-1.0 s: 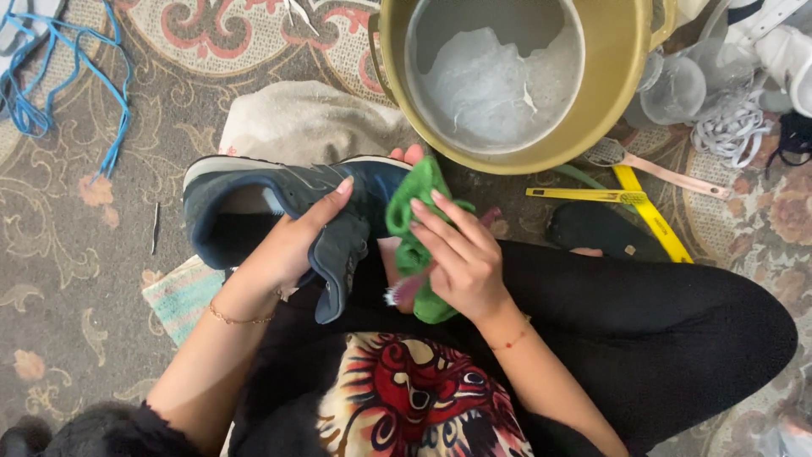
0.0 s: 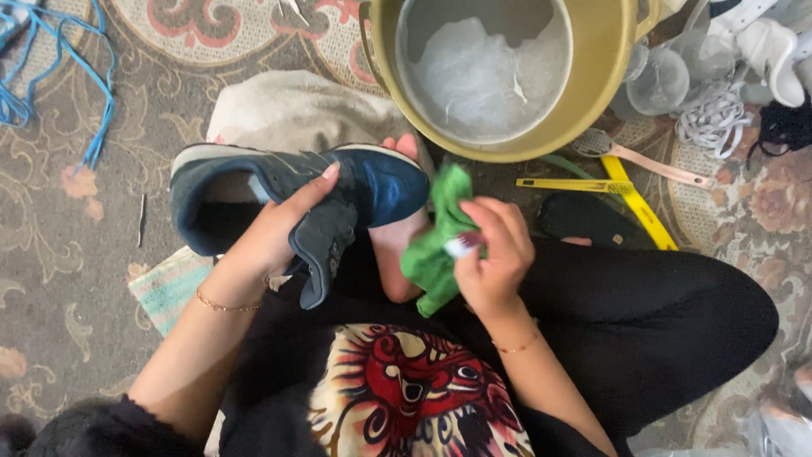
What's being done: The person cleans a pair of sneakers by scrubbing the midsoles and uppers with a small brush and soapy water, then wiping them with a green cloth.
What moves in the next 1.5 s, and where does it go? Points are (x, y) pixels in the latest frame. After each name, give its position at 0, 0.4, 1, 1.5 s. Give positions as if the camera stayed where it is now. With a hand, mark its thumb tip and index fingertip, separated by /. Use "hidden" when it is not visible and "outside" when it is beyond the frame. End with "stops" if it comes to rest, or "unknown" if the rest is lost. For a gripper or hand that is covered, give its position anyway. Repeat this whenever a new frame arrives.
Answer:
navy blue sneaker: (298, 206) (295, 205) (298, 193) (306, 228)
green cloth: (438, 241) (428, 257) (452, 252) (452, 252)
small pink toothbrush: (469, 241) (441, 236) (748, 78) (702, 78)
left hand: (346, 163)/(348, 174) (343, 161)/(342, 172) (299, 186)/(317, 172) (278, 216)/(302, 212)
right hand: (465, 231)/(454, 209) (441, 239)/(442, 220) (701, 68)/(696, 85) (696, 66)/(697, 89)

